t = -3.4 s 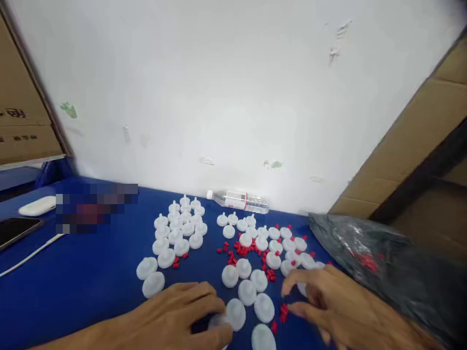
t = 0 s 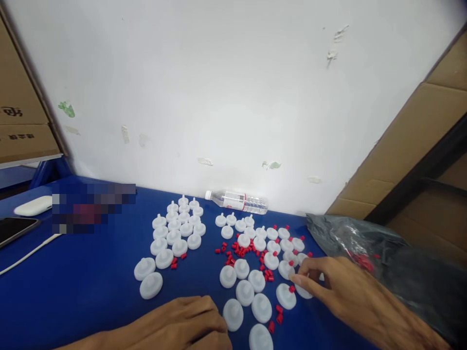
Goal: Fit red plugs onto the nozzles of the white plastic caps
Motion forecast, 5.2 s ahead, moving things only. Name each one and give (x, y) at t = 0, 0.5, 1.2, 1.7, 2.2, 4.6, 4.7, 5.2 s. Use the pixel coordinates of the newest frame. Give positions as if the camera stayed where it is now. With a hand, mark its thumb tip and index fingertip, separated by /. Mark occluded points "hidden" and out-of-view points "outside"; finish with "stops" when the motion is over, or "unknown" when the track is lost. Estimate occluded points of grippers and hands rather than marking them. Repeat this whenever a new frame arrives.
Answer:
white plastic nozzle cap: hidden hidden (209, 339) (212, 343) (209, 322) hidden (311, 304) (326, 334)
white plastic nozzle cap: (233, 314) (233, 314) (233, 314) (233, 314) (233, 314) (233, 314) (231, 316) (222, 319)
small red plug: (279, 319) (279, 319) (279, 319) (273, 309) (266, 296) hidden hidden (336, 325)
right hand: (291, 270)/(300, 287) (296, 268)/(306, 294) (288, 326)/(281, 323) (283, 321)/(279, 324) (261, 301)/(263, 307) unknown

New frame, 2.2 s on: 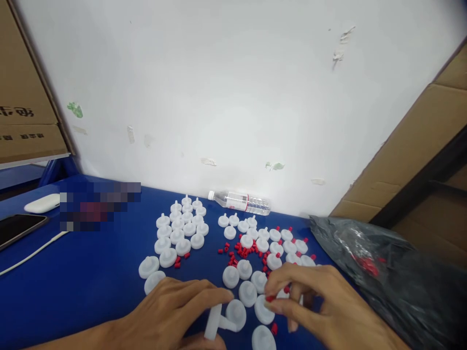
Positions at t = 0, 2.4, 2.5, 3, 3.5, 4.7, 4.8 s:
white plastic nozzle cap: (215, 321) hidden (317, 306) (332, 337) stops
white plastic nozzle cap: (236, 315) (237, 314) (234, 316) (226, 319) (221, 307) stops
small red plug: (270, 297) hidden hidden (344, 331) stops
small red plug: (283, 312) (283, 312) (283, 312) (283, 312) hidden hidden (280, 294)
left hand: outside/(225, 301) (216, 319)/(247, 308) (215, 325)/(244, 317) (228, 327)/(238, 318) (223, 313)/(243, 306) (220, 321)/(240, 312) (220, 320)/(240, 311)

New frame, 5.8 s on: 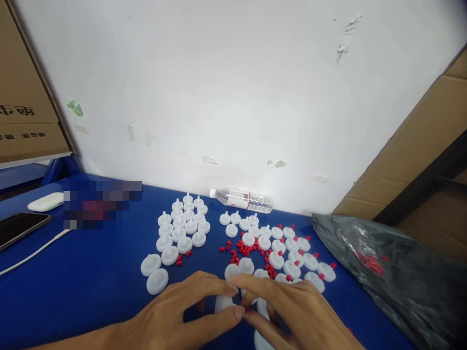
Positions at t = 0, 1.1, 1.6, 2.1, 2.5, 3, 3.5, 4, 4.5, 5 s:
white plastic nozzle cap: (223, 307) (220, 329) (220, 331) (220, 333) (300, 318) (297, 323) stops
white plastic nozzle cap: (233, 272) (233, 272) (233, 272) (233, 272) (233, 272) (233, 272) (225, 300) (225, 306) (221, 308) (221, 317)
small red plug: hidden (242, 316) (240, 323) (266, 320) (284, 319) (304, 317) stops
small red plug: (277, 326) (277, 326) (277, 326) (277, 326) (277, 326) (277, 326) (266, 311) (253, 295) (240, 301) (242, 312)
left hand: (216, 324)/(242, 314) (211, 345)/(233, 307) unknown
right hand: (256, 314)/(230, 283) (240, 322)/(248, 327) (236, 325)/(245, 330) (235, 321)/(236, 321) (301, 297)/(318, 327) (288, 326)/(285, 325) unknown

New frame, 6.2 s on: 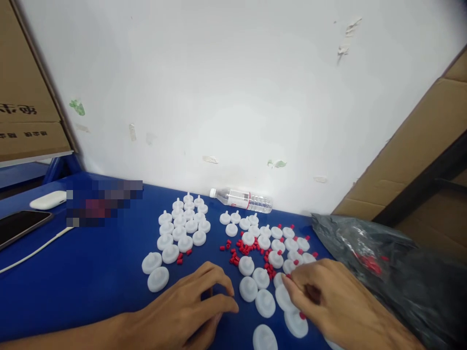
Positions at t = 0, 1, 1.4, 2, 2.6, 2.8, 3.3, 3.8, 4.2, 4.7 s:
white plastic nozzle cap: (285, 297) (274, 303) (273, 303) (273, 303) (273, 303) (273, 303) (273, 303) (273, 303) hidden hidden
white plastic nozzle cap: (265, 338) (265, 338) (254, 335) (224, 313) (227, 311) (226, 310) (226, 308) (221, 293) stops
small red plug: hidden hidden hidden hidden hidden hidden (268, 260) (251, 287) (243, 293) (244, 288)
left hand: (210, 307)/(242, 317) (211, 301)/(237, 310) (219, 346)/(243, 306) (228, 322)/(243, 307) (220, 326)/(241, 318) (219, 326)/(241, 318) (220, 320)/(242, 313) (223, 298)/(237, 283) stops
right hand: (283, 277)/(314, 312) (269, 298)/(281, 310) (265, 336)/(260, 336) (281, 260)/(272, 261) (272, 263)/(269, 265) (273, 264)/(269, 269) (272, 259)/(268, 262) (252, 286)/(248, 290) (246, 294)/(240, 296) (247, 292)/(243, 288)

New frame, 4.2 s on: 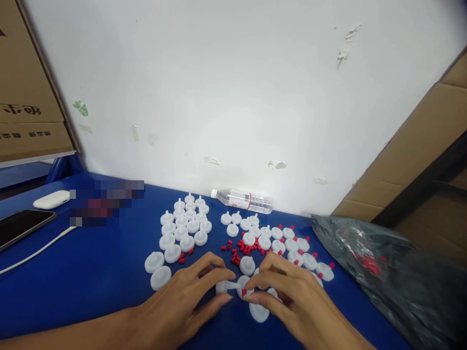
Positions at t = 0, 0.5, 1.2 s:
left hand: (223, 294)/(237, 282) (224, 296)/(239, 284) (224, 310)/(244, 297)
right hand: (247, 293)/(242, 295) (249, 291)/(245, 287) (245, 302)/(236, 285)

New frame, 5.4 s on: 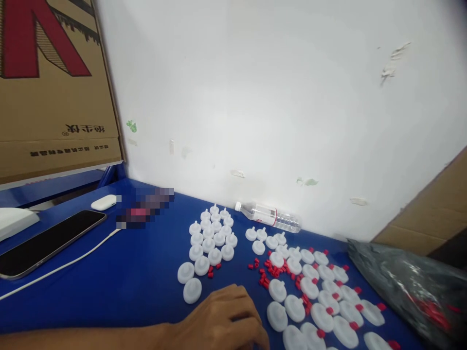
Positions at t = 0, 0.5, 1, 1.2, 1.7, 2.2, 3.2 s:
white plastic nozzle cap: (277, 316) (279, 314) (261, 317) (260, 317) (262, 323) (264, 320) (259, 302)
left hand: (260, 338)/outside (259, 340)/(288, 323) (244, 324)/(280, 306) (245, 331)/(271, 299) (252, 330)/(277, 315) (269, 340)/(273, 298) (265, 320)/(271, 283)

